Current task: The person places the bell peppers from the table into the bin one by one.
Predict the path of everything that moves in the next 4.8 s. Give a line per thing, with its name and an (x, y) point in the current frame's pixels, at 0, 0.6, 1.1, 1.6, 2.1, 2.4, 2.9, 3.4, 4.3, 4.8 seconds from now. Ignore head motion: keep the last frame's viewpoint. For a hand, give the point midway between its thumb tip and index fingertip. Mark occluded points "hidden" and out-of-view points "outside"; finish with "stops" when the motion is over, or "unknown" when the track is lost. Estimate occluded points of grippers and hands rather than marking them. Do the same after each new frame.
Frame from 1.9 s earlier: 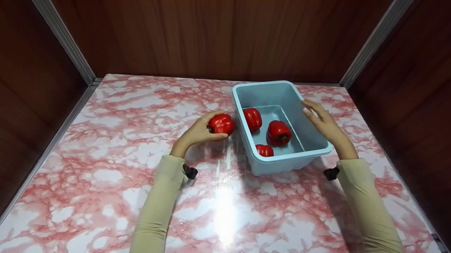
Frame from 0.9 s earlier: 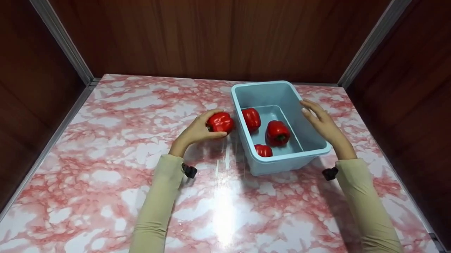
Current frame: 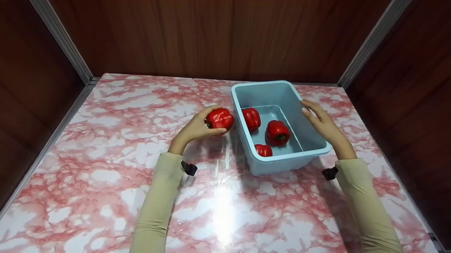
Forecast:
red bell pepper: (220, 119) (220, 117) (220, 116) (221, 116) (221, 115) (222, 114) (222, 113) stops

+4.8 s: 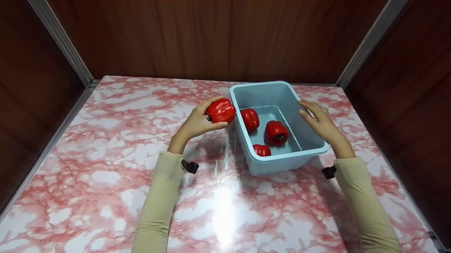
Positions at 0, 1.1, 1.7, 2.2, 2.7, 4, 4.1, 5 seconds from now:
red bell pepper: (221, 111) (224, 108) (227, 107) (229, 107) (232, 107) (239, 106) (239, 106) (242, 105)
left hand: (229, 108) (231, 105) (234, 104) (237, 105) (240, 105) (246, 104) (246, 104) (250, 102)

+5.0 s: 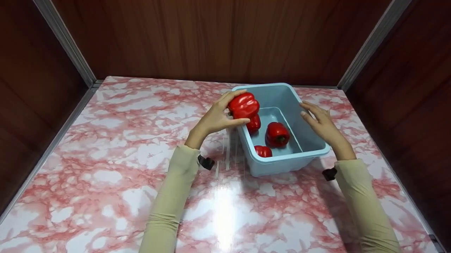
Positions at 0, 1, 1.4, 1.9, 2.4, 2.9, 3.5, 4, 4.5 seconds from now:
red bell pepper: (244, 106) (248, 106) (249, 106) (251, 106) (251, 106) (252, 105) (254, 106) (256, 106) (257, 107)
left hand: (251, 104) (255, 103) (256, 104) (258, 104) (259, 103) (260, 104) (262, 103) (264, 103) (266, 105)

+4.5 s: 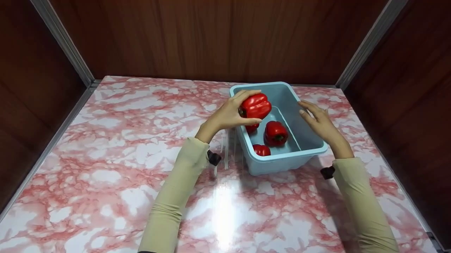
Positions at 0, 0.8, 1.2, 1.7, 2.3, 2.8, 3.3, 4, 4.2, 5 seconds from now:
red bell pepper: (256, 106) (256, 108) (257, 109) (257, 109) (260, 110) (262, 111) (262, 111) (260, 121) (258, 134) (258, 134)
left hand: (264, 104) (265, 106) (266, 107) (267, 107) (269, 108) (271, 109) (271, 109) (273, 107) (273, 106) (269, 108)

